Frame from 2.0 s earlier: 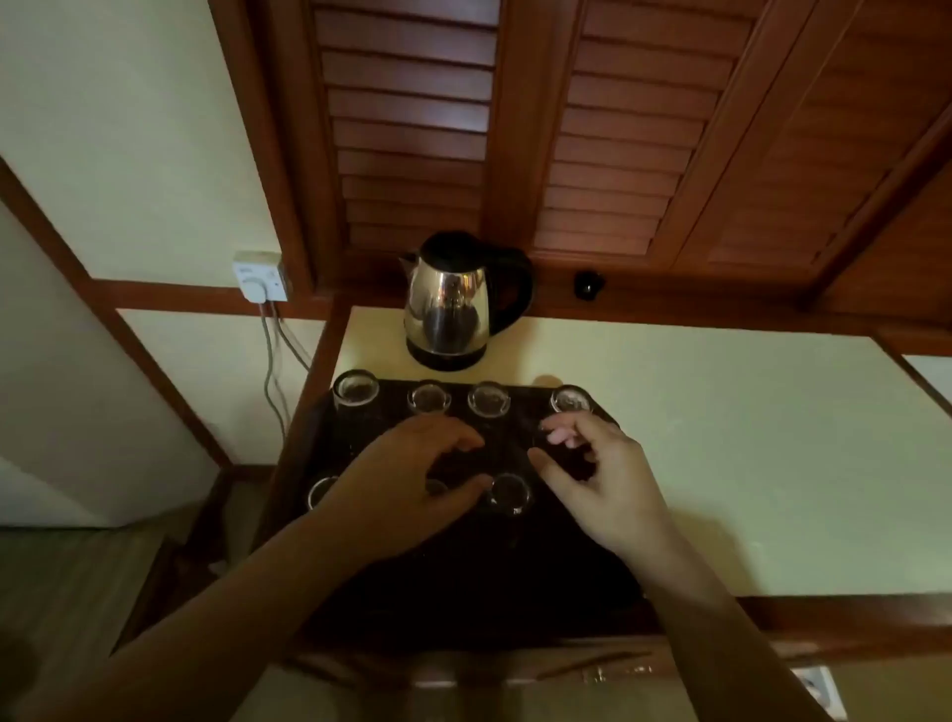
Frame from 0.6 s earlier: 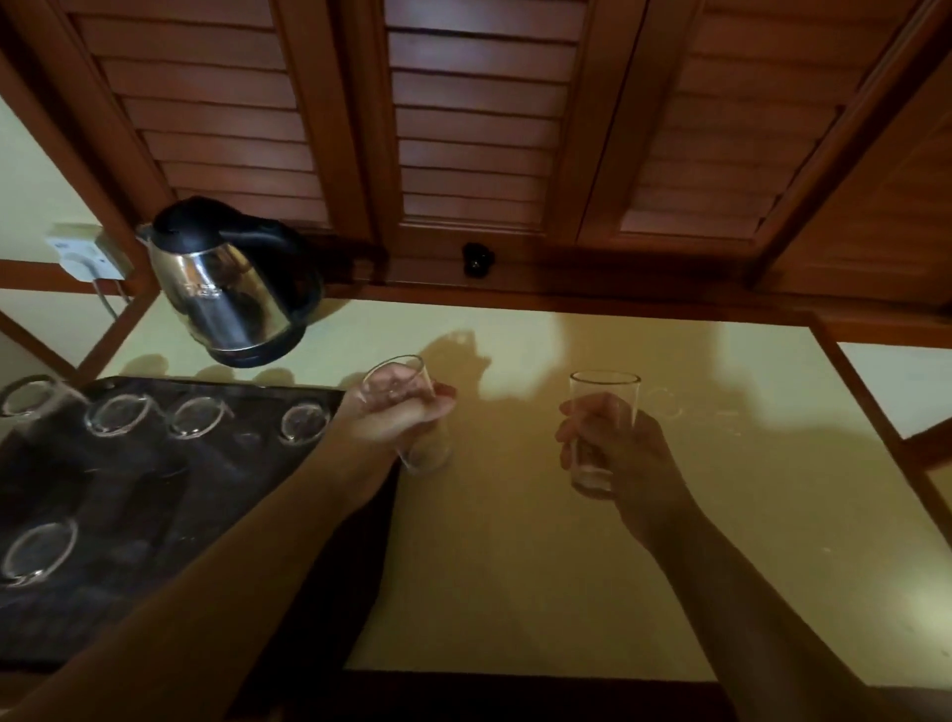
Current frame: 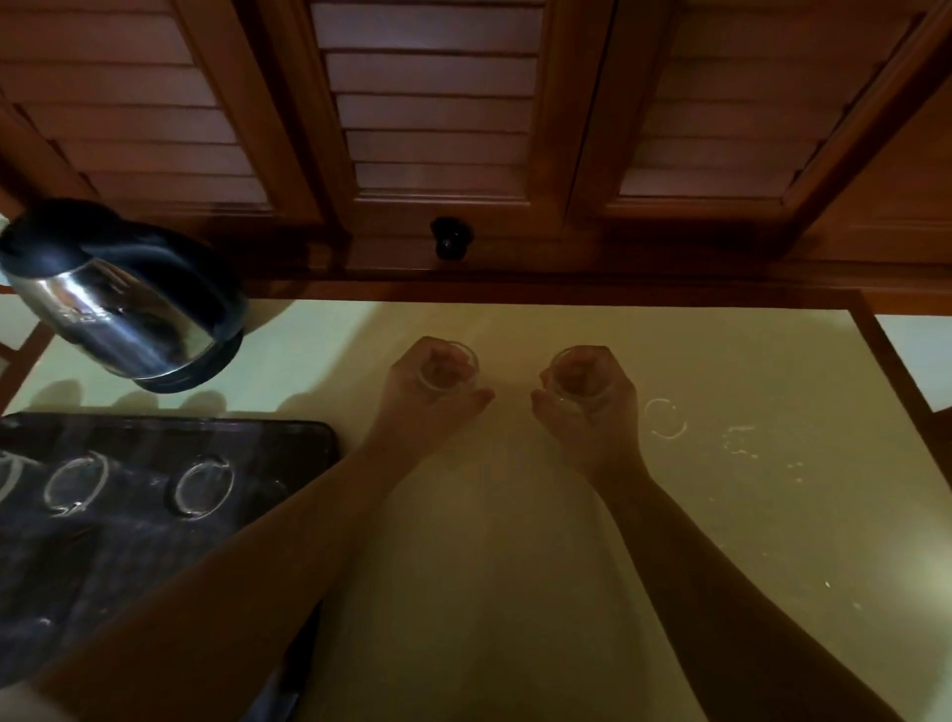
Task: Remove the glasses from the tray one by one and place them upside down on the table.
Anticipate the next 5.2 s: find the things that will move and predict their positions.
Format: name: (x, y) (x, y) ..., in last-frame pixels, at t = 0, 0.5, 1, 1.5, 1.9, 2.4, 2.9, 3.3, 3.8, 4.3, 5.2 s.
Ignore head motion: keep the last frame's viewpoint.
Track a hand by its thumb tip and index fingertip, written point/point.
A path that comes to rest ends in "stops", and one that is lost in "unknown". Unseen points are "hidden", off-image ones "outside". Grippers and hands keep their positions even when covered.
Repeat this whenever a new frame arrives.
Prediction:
clear drinking glass: (101, 502) (101, 502) (101, 502) (113, 498) (121, 494) (87, 447) (349, 471) (414, 575) (422, 599) stops
clear drinking glass: (217, 502) (217, 502) (217, 502) (217, 502) (217, 489) (389, 468) (628, 576) (613, 592) (596, 604) stops
left hand: (482, 400)/(460, 373) (472, 401)/(452, 375) (446, 447)/(387, 354) (88, 537)/(99, 415) (92, 532)/(147, 476) (71, 469)/(89, 425) (328, 476)/(368, 449) (448, 626)/(421, 565) (374, 692)/(404, 487) (457, 413)/(439, 362) (173, 530)/(159, 348)
right hand: (536, 399)/(556, 372) (544, 409)/(567, 387) (535, 419)/(633, 329) (176, 532)/(211, 402) (165, 519)/(213, 466) (378, 490)/(400, 456) (615, 603)/(552, 526) (564, 635)/(573, 597) (654, 599)/(626, 493) (539, 421)/(573, 360) (305, 486)/(328, 288)

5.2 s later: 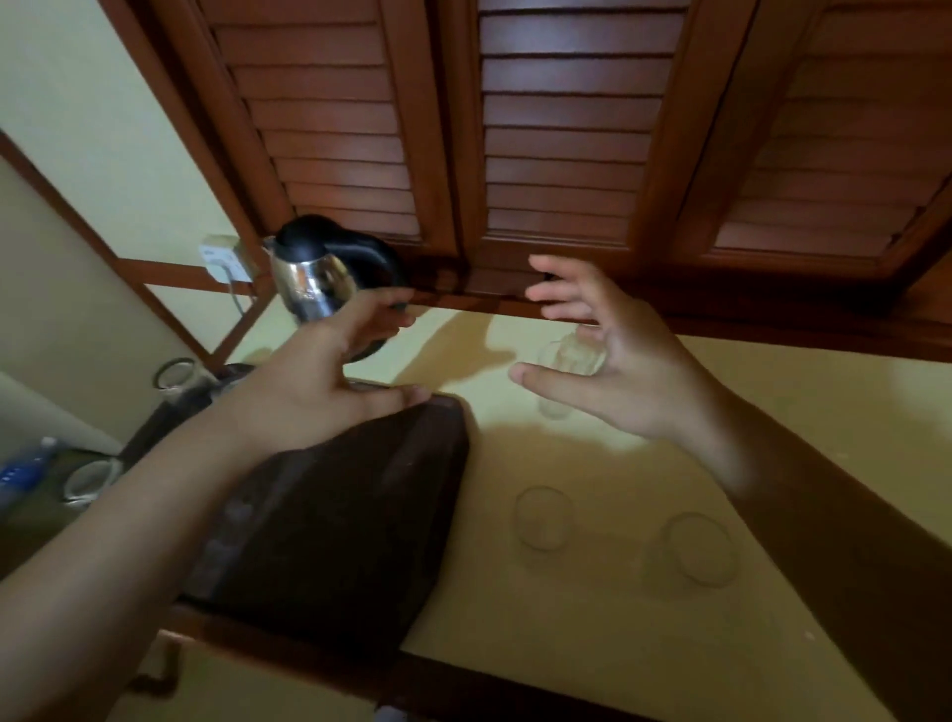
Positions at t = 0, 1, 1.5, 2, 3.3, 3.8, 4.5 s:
clear drinking glass: (186, 387) (197, 387) (239, 261) (691, 307) (851, 407) (837, 411) (832, 416)
clear drinking glass: hidden (257, 395) (430, 282) outside outside outside outside
left hand: (425, 397)/(417, 294) (184, 412)/(215, 370) (228, 279)/(279, 266) (749, 307)/(727, 298) (902, 451)/(844, 399) (883, 467)/(815, 388) (412, 411)/(427, 370)
right hand: (513, 377)/(534, 261) (230, 410)/(267, 385) (435, 281)/(434, 276) outside (925, 435)/(951, 407) (931, 434)/outside (578, 344)/(575, 312)

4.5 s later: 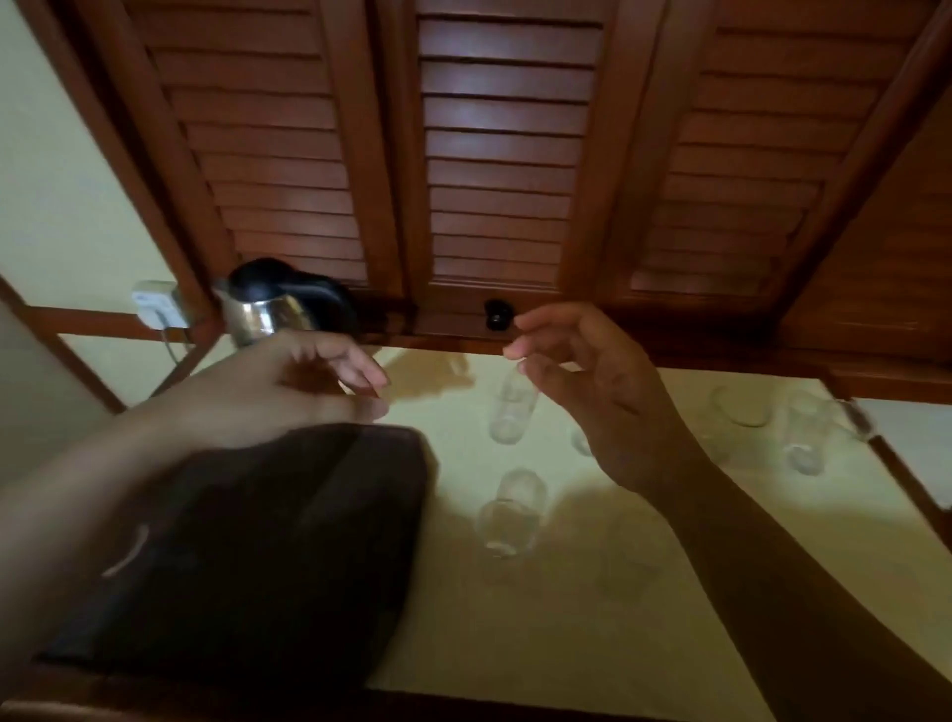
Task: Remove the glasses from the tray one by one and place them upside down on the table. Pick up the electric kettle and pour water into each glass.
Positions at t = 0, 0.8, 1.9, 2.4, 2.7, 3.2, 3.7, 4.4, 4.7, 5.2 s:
clear drinking glass: hidden (63, 559) (412, 414) (795, 483) (785, 533) (811, 567) (830, 574) stops
clear drinking glass: (137, 554) (128, 556) (646, 473) outside outside (943, 575) stops
left hand: (391, 411)/(395, 386) (21, 606)/(121, 525) (441, 392)/(461, 385) (838, 503)/(818, 465) (827, 583)/(788, 532) (848, 609)/(809, 558) (884, 634)/(799, 472) (392, 498)/(402, 398) (187, 408)/(194, 345) (129, 359)/(127, 327)
right hand: (528, 353)/(524, 329) (50, 607)/(106, 516) (702, 441)/(591, 418) outside (916, 579)/(949, 558) (892, 572)/(915, 555) (929, 600)/(951, 509) (590, 503)/(621, 445) (363, 459)/(379, 433) (302, 342)/(315, 328)

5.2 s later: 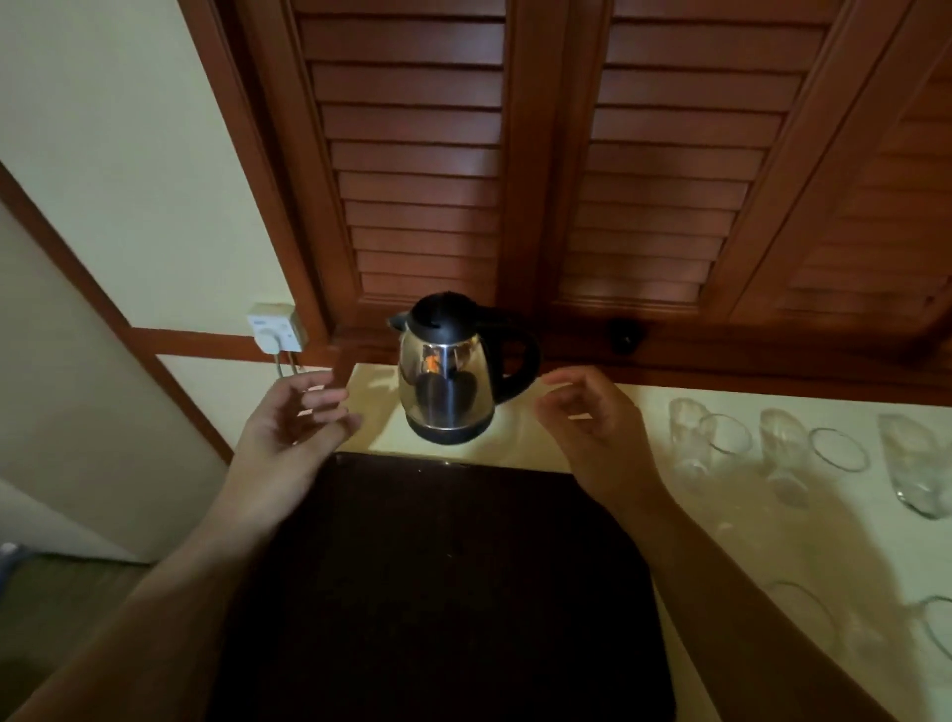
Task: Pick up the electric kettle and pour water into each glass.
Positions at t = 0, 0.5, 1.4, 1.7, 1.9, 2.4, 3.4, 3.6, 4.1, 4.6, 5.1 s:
steel electric kettle with black handle: (448, 368) (459, 378) (526, 308) (624, 357) (729, 429) outside outside outside outside outside outside
left hand: (352, 423)/(340, 384) (440, 382)/(420, 337) (497, 347)/(480, 253) (616, 418)/(595, 288) (739, 527)/(725, 375) outside outside outside outside outside outside
right hand: (534, 400)/(541, 383) (509, 305)/(497, 337) (605, 216)/(582, 252) (776, 283)/(768, 341) outside outside outside outside outside outside outside

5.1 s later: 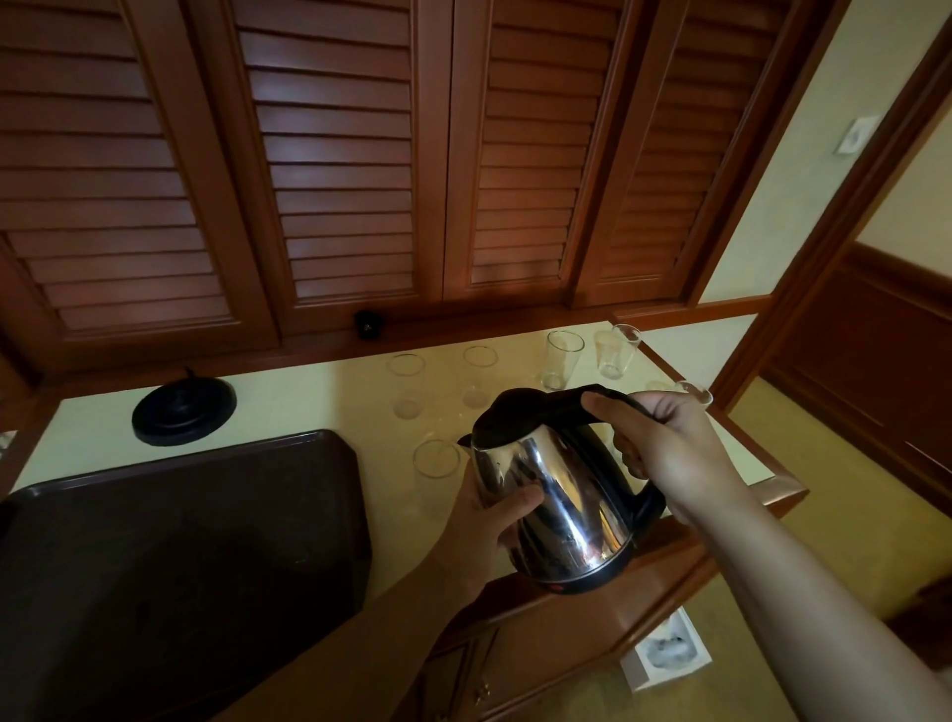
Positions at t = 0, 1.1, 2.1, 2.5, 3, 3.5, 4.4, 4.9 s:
steel electric kettle with black handle: (549, 490) (571, 495) (638, 474) stops
left hand: (546, 498)/(534, 456) (576, 522)/(540, 465) (641, 499)/(614, 447) (639, 493)/(612, 442) (637, 495)/(615, 445) (635, 496)/(614, 453) (630, 497)/(617, 452) (643, 496)/(616, 449)
right hand: (586, 396)/(613, 444) (650, 427)/(672, 485) (703, 402)/(710, 454) (693, 389)/(706, 444) (690, 388)/(686, 423) (683, 393)/(692, 434) (676, 392)/(680, 423) (702, 409)/(713, 443)

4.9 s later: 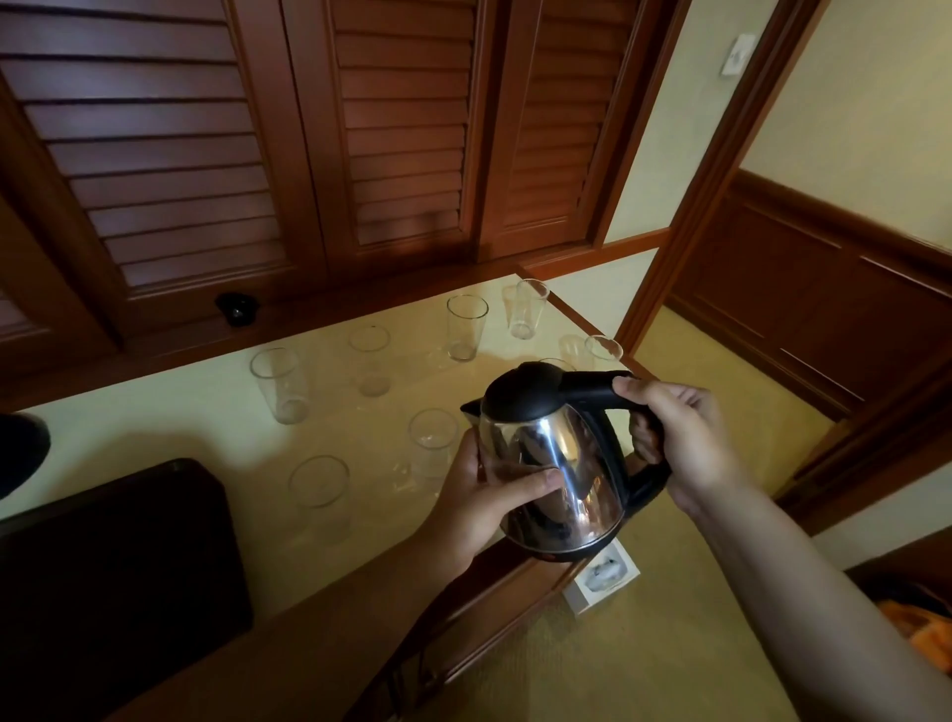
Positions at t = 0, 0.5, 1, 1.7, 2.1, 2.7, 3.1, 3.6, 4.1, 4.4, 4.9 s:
steel electric kettle with black handle: (547, 462) (590, 446) (656, 417) (676, 398) (673, 395) (673, 393) (672, 393) (671, 392) (677, 392) (681, 390) (692, 377)
left hand: (557, 488)/(526, 433) (589, 460)/(562, 404) (659, 434)/(615, 390) (660, 395)/(640, 376) (659, 386)/(638, 373) (651, 390)/(630, 376) (654, 386)/(625, 376) (647, 387)/(619, 376) (653, 389)/(626, 375) (666, 393)/(638, 374) (685, 366)/(642, 371)
right hand: (610, 383)/(625, 424) (686, 386)/(696, 422) (731, 349)/(735, 383) (712, 313)/(739, 348) (704, 308)/(722, 341) (703, 305)/(728, 339) (702, 304)/(726, 338) (702, 300)/(727, 337) (710, 300)/(735, 337) (725, 306)/(748, 340) (764, 307)/(788, 342)

